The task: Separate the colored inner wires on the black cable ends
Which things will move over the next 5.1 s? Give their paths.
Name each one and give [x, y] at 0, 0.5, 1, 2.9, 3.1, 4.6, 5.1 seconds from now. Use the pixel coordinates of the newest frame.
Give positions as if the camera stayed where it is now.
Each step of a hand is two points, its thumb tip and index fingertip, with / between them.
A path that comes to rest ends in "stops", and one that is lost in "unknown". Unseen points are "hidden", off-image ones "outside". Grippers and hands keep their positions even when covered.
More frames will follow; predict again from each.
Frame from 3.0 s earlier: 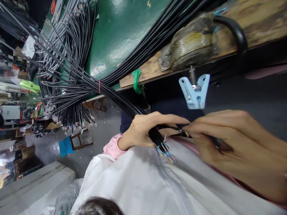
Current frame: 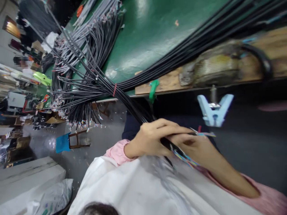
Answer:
left hand: [183, 143]/[192, 134] [208, 143]/[196, 135] [196, 142]/[207, 138] [218, 150]/[195, 138] [206, 149]/[192, 139] [180, 141]/[188, 134] [193, 137]/[184, 135]
right hand: [165, 125]/[162, 122] [201, 138]/[196, 137] [211, 134]/[218, 143] [235, 103]/[208, 121] [218, 128]/[207, 135] [162, 127]/[162, 121] [200, 130]/[192, 126]

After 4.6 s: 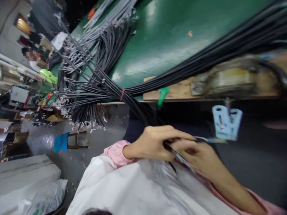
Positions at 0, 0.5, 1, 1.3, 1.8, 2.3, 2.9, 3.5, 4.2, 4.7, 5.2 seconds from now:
bundle of black cables: [133, 105] [137, 103] [137, 103] [137, 103] [139, 103] stops
left hand: [187, 150]/[195, 142] [204, 146]/[192, 143] [184, 146]/[193, 150] [207, 153]/[208, 147] [202, 151]/[191, 155] [199, 143]/[179, 150] [212, 150]/[192, 147] [218, 155]/[204, 145] [195, 163]/[176, 163] [200, 159]/[195, 163] [225, 164]/[205, 155]
right hand: [168, 134]/[167, 128] [213, 140]/[202, 135] [214, 145]/[208, 152] [226, 148]/[220, 155] [209, 145]/[202, 149] [212, 142]/[205, 142] [209, 150]/[201, 156] [216, 146]/[214, 150] [205, 157]/[199, 156] [208, 157]/[205, 159] [255, 127]/[222, 131]

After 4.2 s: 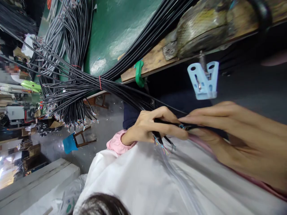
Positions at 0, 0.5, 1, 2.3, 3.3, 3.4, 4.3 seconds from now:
left hand: [181, 134]/[168, 137] [183, 130]/[183, 133] [202, 129]/[186, 124] [203, 125]/[184, 123] [219, 112]/[193, 113] [219, 111]/[194, 111] [182, 116]/[179, 107]
right hand: [185, 127]/[178, 128] [188, 126]/[187, 129] [221, 83]/[198, 94] [199, 113]/[192, 115] [215, 60]/[180, 85] [218, 59]/[180, 86] [157, 128]/[157, 131]

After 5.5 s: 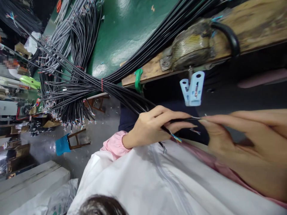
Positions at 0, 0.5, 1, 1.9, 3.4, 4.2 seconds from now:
left hand: [192, 125]/[189, 117] [192, 131]/[188, 125] [185, 123]/[174, 131] [177, 121]/[174, 130] [174, 125]/[172, 129] [168, 134]/[180, 141]
right hand: [200, 120]/[199, 124] [198, 129]/[195, 128] unknown

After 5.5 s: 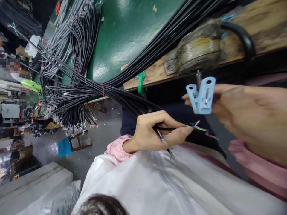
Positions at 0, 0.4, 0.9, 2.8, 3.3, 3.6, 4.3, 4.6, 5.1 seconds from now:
left hand: [206, 137]/[182, 134] [227, 130]/[180, 127] [232, 123]/[186, 127] [208, 138]/[199, 131] [198, 133]/[192, 129] [196, 135]/[198, 133] [191, 139]/[195, 133] [187, 138]/[191, 134] [178, 131]/[177, 137]

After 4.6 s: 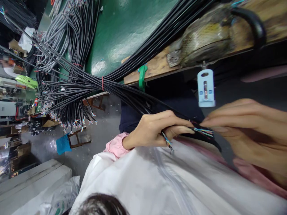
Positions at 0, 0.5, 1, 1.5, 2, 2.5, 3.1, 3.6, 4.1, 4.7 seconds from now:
left hand: [190, 131]/[191, 128] [181, 125]/[178, 131] [181, 121]/[166, 133] [185, 124]/[172, 132] [188, 131]/[175, 131] [192, 131]/[186, 120] [180, 138]/[190, 135] [178, 131]/[189, 114] [175, 139]/[171, 140] [200, 133]/[188, 128]
right hand: [202, 125]/[196, 129] [192, 112]/[184, 123] [188, 117]/[183, 125] [185, 116]/[184, 125] [191, 117]/[185, 126] [191, 122]/[189, 129] [197, 127]/[195, 135] [196, 127]/[188, 134] [185, 126]/[181, 131] [202, 112]/[197, 117]

